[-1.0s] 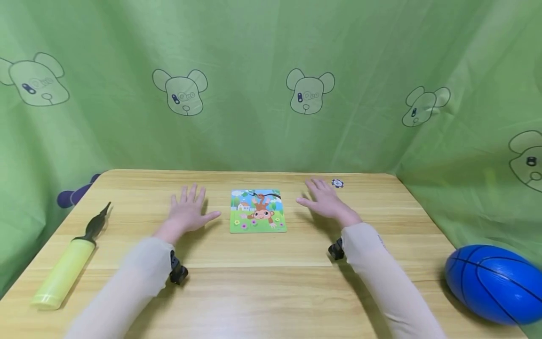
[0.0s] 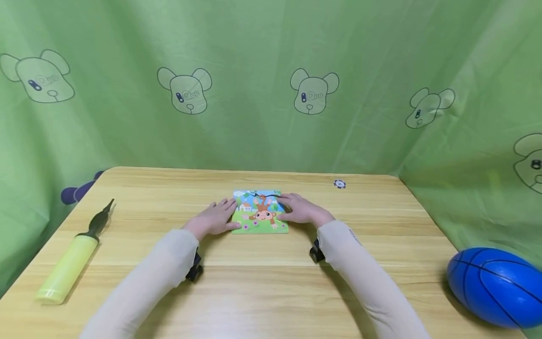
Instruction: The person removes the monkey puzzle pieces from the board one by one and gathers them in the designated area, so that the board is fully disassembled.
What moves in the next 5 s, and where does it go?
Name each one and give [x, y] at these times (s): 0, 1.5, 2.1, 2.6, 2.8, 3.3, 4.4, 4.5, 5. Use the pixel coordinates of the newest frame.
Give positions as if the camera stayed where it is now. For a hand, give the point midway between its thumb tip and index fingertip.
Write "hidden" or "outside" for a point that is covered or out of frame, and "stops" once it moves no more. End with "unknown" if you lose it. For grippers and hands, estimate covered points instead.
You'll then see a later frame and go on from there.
monkey puzzle board: [260, 212] [245, 251] stops
puzzle piece with cloud and leaves: [245, 199] [245, 199] [245, 199] [227, 233] [227, 233] [228, 232] [228, 231] [229, 230] [268, 214]
left hand: [253, 212] [236, 253] unknown
right hand: [290, 206] [284, 245] [255, 235] [239, 234] [238, 234] [238, 234] [246, 223] [248, 223] [285, 207]

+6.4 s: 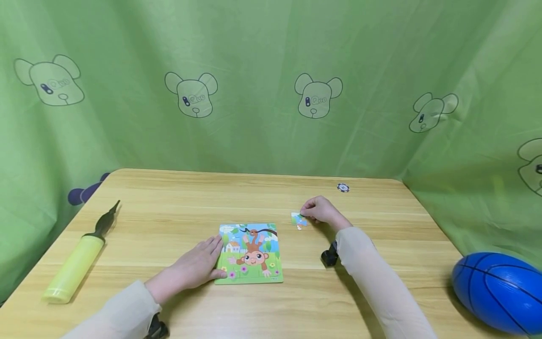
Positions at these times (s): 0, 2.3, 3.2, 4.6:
puzzle piece with monkey tail: [250, 234] [247, 234] [248, 232] [327, 221]
right hand: [314, 212] [255, 236] [259, 228] [342, 213]

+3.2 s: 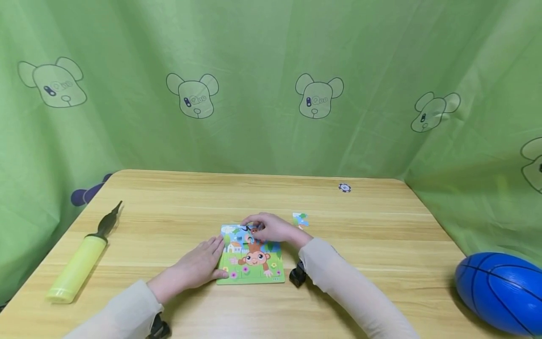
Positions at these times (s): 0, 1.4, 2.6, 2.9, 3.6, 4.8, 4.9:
puzzle piece with monkey tail: [249, 233] [329, 221] [331, 221] [331, 221] hidden [333, 221] [333, 221]
right hand: [260, 229] [343, 213] [345, 214] [345, 214] [318, 214] [276, 242] [276, 242]

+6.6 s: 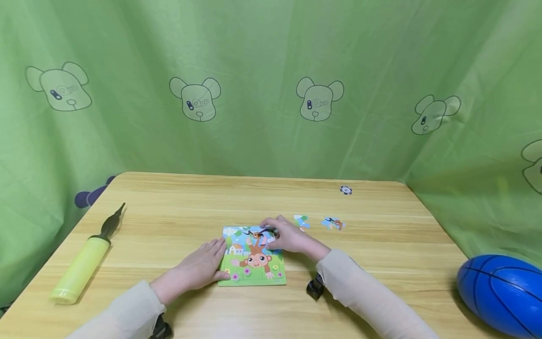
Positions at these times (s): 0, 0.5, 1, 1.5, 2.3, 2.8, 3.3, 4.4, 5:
puzzle piece with dark branch: [268, 235] [269, 234] [306, 218] [353, 216] [368, 225] stops
right hand: [276, 235] [283, 226] [324, 213] [368, 207] [381, 217] [383, 218] [380, 213] [294, 222] [260, 243]

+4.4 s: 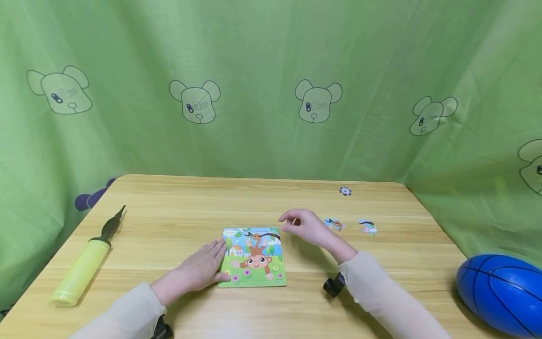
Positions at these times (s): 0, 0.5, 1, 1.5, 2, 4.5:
puzzle piece with house: [236, 254] [236, 254] [236, 254] [236, 254] [236, 254] [308, 252]
right hand: [293, 223] [260, 244] [253, 253] [253, 255] [253, 253] [323, 243]

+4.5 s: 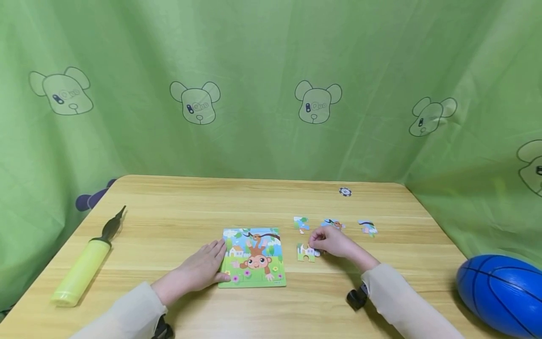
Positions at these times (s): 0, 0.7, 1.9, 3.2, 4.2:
puzzle piece with monkey face: [254, 257] [254, 257] [253, 257] [252, 252] [276, 248]
right hand: [323, 243] [319, 240] [266, 253] [265, 247] [295, 237]

